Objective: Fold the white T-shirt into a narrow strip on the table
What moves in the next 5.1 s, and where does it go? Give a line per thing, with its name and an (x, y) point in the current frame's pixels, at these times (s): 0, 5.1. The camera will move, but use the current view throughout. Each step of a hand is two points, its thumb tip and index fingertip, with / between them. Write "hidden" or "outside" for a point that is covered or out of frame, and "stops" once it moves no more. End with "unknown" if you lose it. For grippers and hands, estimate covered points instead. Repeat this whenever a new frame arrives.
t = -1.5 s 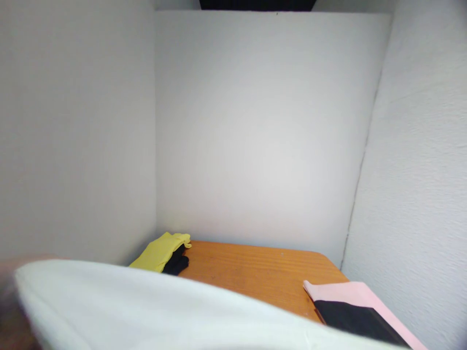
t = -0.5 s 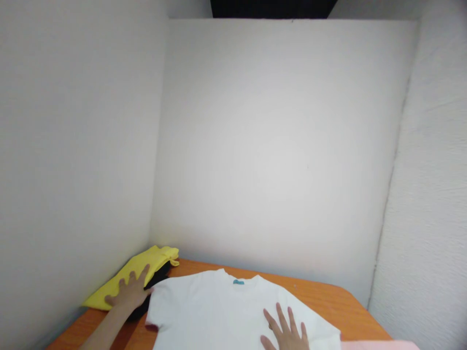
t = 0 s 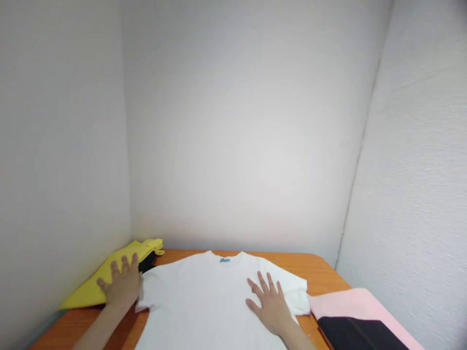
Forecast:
white T-shirt: (217, 311) (199, 338)
right hand: (248, 301)/(249, 280) (170, 259)/(176, 257)

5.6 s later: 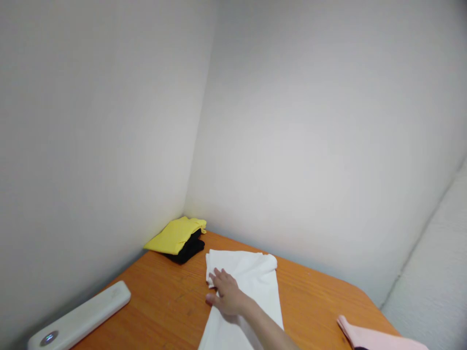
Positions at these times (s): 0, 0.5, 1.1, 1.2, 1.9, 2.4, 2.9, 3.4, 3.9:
white T-shirt: (248, 301) (242, 304) (253, 289) (251, 286) (250, 294) (253, 294) (257, 297) (242, 303) (252, 318)
right hand: (208, 295)/(210, 275) (254, 309)/(258, 285) (272, 262)/(269, 261) (266, 258)/(262, 258) (255, 254)/(257, 256) (265, 257)/(265, 251) (226, 283)/(233, 269) (249, 277)/(246, 270) (264, 270)/(270, 259)

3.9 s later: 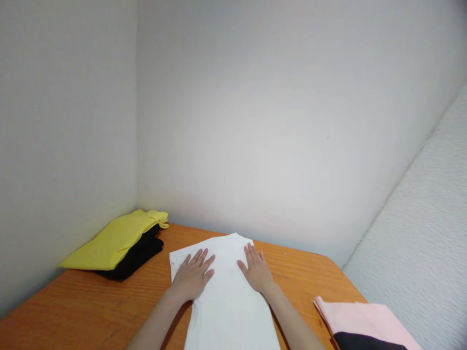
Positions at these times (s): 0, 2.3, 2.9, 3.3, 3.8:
white T-shirt: (228, 303) (228, 303) (227, 270) (227, 274) (248, 284)
left hand: (212, 272)/(214, 258) (214, 289)/(216, 276) (190, 263)/(183, 263) (189, 259)/(189, 263) (234, 269)/(233, 269)

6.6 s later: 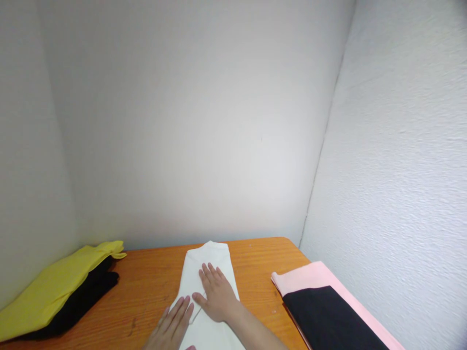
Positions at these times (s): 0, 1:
right hand: (196, 295)/(200, 271) outside

